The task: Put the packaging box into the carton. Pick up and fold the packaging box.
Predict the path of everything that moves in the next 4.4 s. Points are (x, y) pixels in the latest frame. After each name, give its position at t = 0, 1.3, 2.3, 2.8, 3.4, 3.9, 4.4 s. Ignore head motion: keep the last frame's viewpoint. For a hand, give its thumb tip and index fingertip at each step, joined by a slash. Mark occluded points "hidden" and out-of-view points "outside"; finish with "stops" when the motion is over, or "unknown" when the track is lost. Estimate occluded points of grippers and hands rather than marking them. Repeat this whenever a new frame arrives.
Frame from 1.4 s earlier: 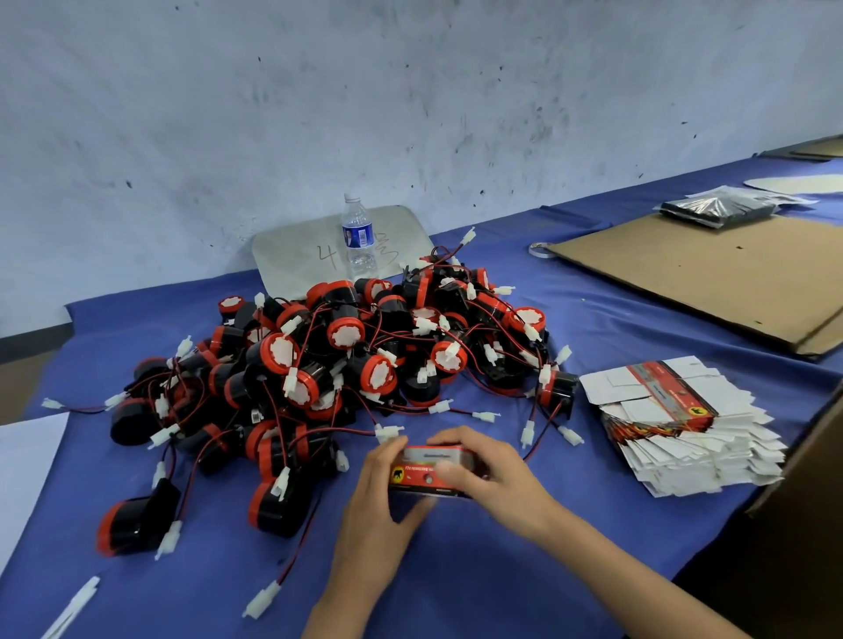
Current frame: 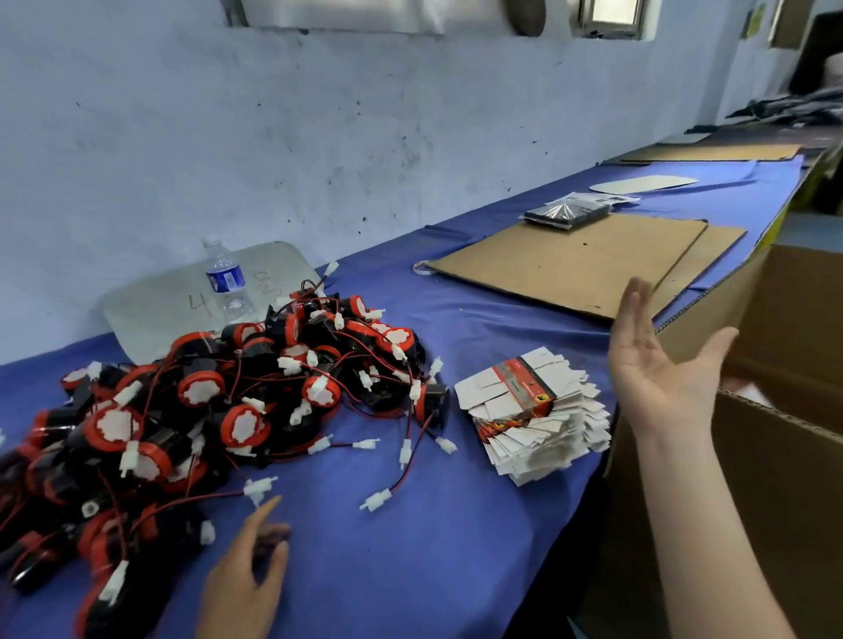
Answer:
red and white packaging box: (514, 386) (516, 338) (346, 467) (229, 555) (291, 483) (285, 494) (265, 515)
left hand: (281, 552)/(280, 498) (288, 545)/(297, 521) unknown
right hand: (715, 307)/(637, 290) (517, 305)/(538, 305) unknown

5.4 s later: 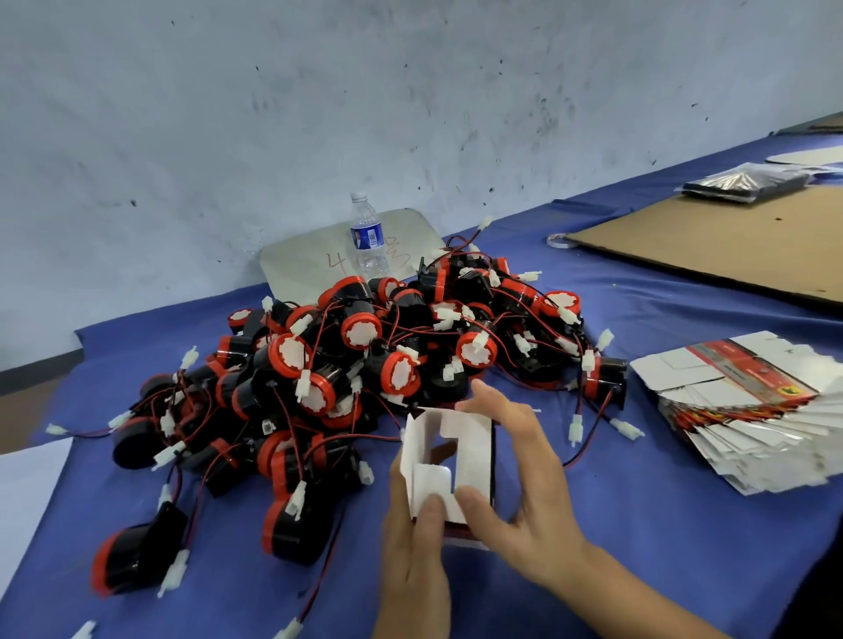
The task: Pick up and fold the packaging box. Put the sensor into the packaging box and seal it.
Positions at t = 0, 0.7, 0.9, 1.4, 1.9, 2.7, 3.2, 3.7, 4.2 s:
red and white packaging box: (450, 472) (460, 471) (459, 476) (470, 476) (491, 422) (439, 468) (434, 491) (466, 508) (477, 526)
black and red wired sensor: (298, 527) (298, 527) (298, 527) (298, 527) (317, 506) (353, 467) (374, 458) (426, 454) (476, 488)
left hand: (437, 496)/(425, 441) (465, 492)/(480, 453) (455, 487)/(476, 471) (317, 460)/(376, 406) (314, 477)/(257, 453) (377, 477)/(345, 418) (365, 484)/(373, 425) (433, 479)/(437, 421) (451, 488)/(471, 446)
right hand: (462, 464)/(462, 391) (435, 530)/(481, 423) (442, 527)/(479, 422) (472, 458)/(464, 418) (512, 410)/(478, 417) (464, 436)/(457, 409) (484, 464)/(448, 463) (488, 415)/(460, 426) (504, 415)/(485, 396)

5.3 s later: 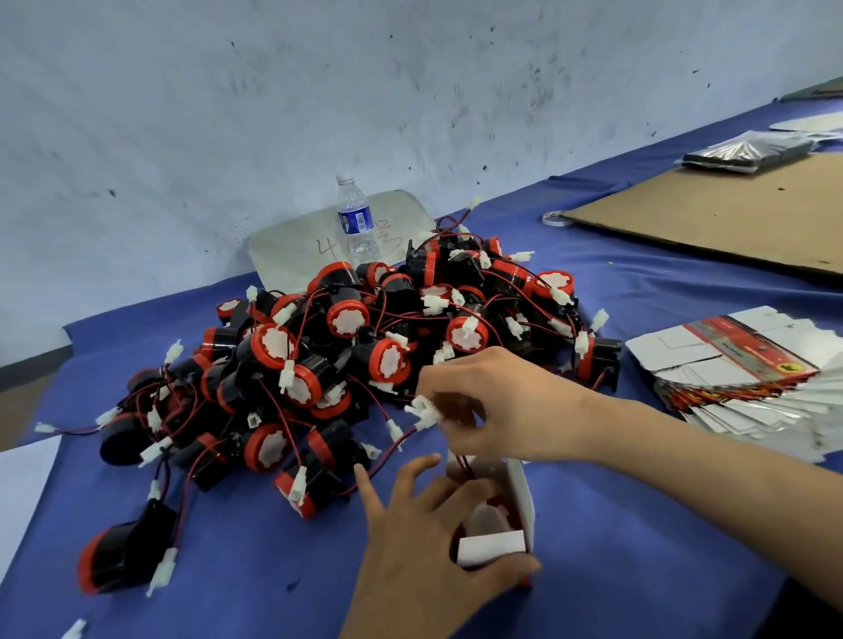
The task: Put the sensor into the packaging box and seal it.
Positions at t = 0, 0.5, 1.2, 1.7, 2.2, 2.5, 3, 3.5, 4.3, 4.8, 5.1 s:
red and white packaging box: (493, 520) (500, 513) (494, 482) (489, 483) (484, 482) (479, 488) (472, 479) (485, 473) (512, 470) (490, 473) (492, 483)
black and red wired sensor: (487, 523) (490, 499) (493, 464) (490, 469) (478, 460) (483, 460) (493, 460) (503, 460) (521, 461) (492, 484) hidden
left hand: (541, 568)/(509, 471) (531, 548)/(520, 502) (507, 512)/(456, 429) (506, 509)/(495, 444) (481, 498)/(489, 429) (480, 501)/(451, 421) (509, 516)/(447, 419) (480, 490)/(443, 415) (527, 505)/(515, 449) (462, 492)/(490, 475) (522, 524)/(511, 481)
right hand: (449, 418)/(438, 414) (512, 443)/(518, 441) (494, 447)/(503, 435) (500, 448)/(483, 458) (505, 479)/(486, 485) (498, 487)/(492, 475) (496, 496)/(494, 510) (501, 522)/(513, 529) (566, 429)/(552, 418) (517, 494)/(501, 486) (527, 488)/(522, 484)

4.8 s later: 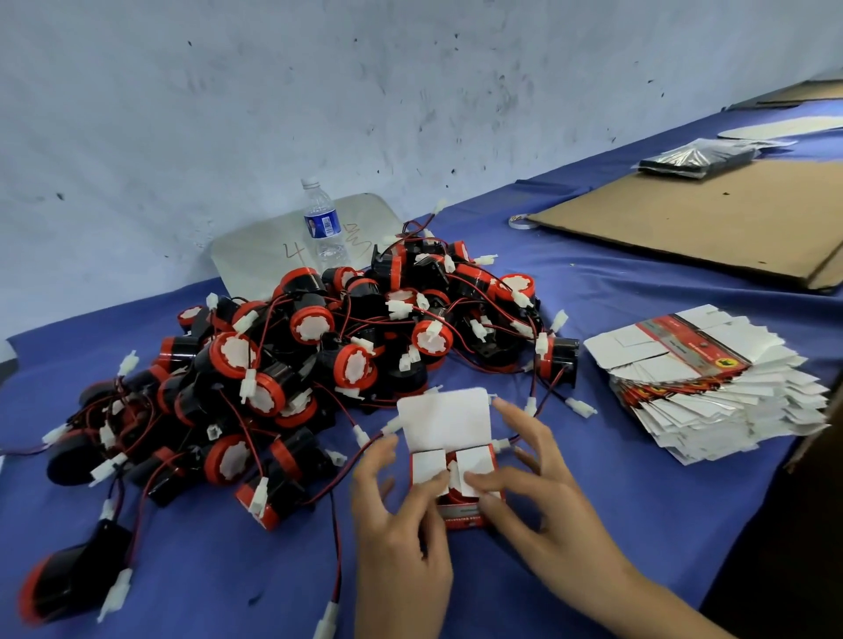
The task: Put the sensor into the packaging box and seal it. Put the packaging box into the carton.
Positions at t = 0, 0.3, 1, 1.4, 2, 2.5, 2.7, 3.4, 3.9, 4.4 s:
red and white packaging box: (452, 474) (452, 484) (463, 492) (449, 487) (453, 491) (456, 491) (456, 490) (464, 503) (640, 304) outside
left hand: (426, 495)/(452, 476) (481, 523)/(472, 482) (496, 525)/(476, 491) (468, 522)/(422, 463) (412, 487)/(426, 481) (394, 498)/(418, 498) (390, 502)/(415, 499) (479, 543)/(443, 491) (433, 497)/(410, 432) (422, 488)/(417, 431)
right hand: (477, 494)/(462, 487) (484, 488)/(480, 484) (457, 448)/(432, 428) (447, 494)/(420, 461) (453, 497)/(422, 469) (462, 516)/(429, 475) (470, 526)/(430, 484) (461, 544)/(454, 472) (650, 321)/(624, 322) outside

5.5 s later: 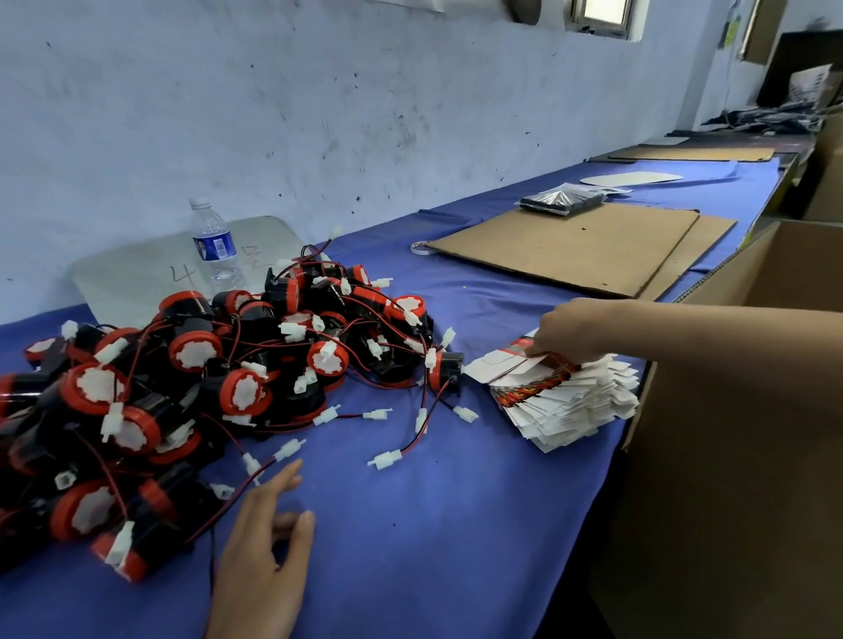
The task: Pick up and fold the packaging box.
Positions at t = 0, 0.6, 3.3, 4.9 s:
red and white packaging box: (516, 358) (393, 356) (360, 516) (373, 507)
left hand: (313, 513)/(313, 461) (337, 494)/(235, 435) (351, 536)/(340, 481) (390, 591)/(322, 456)
right hand: (564, 341)/(529, 348) (471, 331)/(433, 318) (366, 478)/(327, 421) (369, 447)/(338, 418)

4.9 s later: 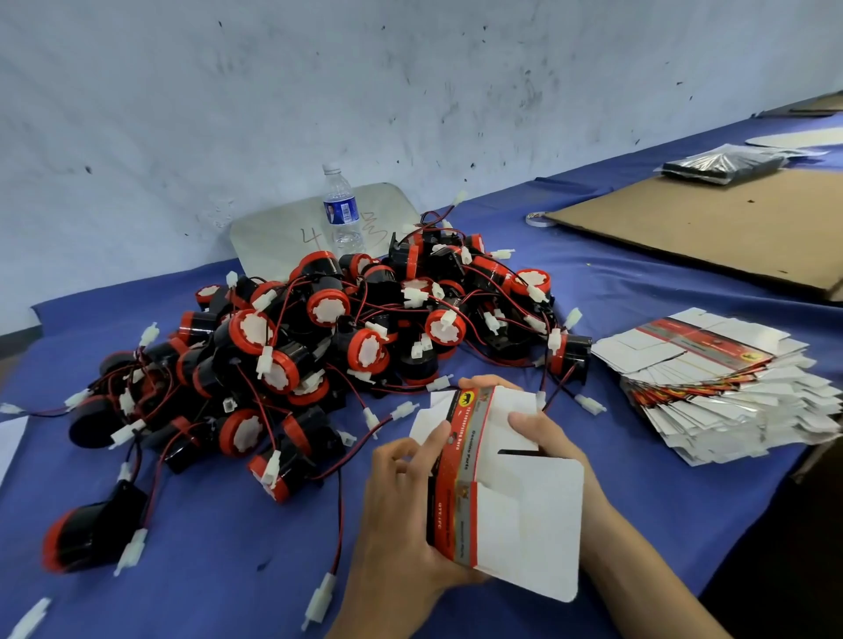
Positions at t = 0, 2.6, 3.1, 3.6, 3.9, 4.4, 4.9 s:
red and white packaging box: (498, 485) (426, 449) (439, 451) (444, 490) (403, 504) (437, 473) (454, 488)
left hand: (508, 571)/(451, 424) (429, 447)/(329, 392) (427, 473)/(332, 398) (416, 481)/(348, 399) (360, 468)/(298, 396) (406, 460)/(409, 434) (462, 503)/(440, 463)
right hand: (499, 424)/(466, 389) (480, 442)/(462, 386) (492, 436)/(472, 382) (466, 458)/(445, 410) (425, 525)/(419, 438) (460, 480)/(455, 451) (473, 509)/(465, 455)

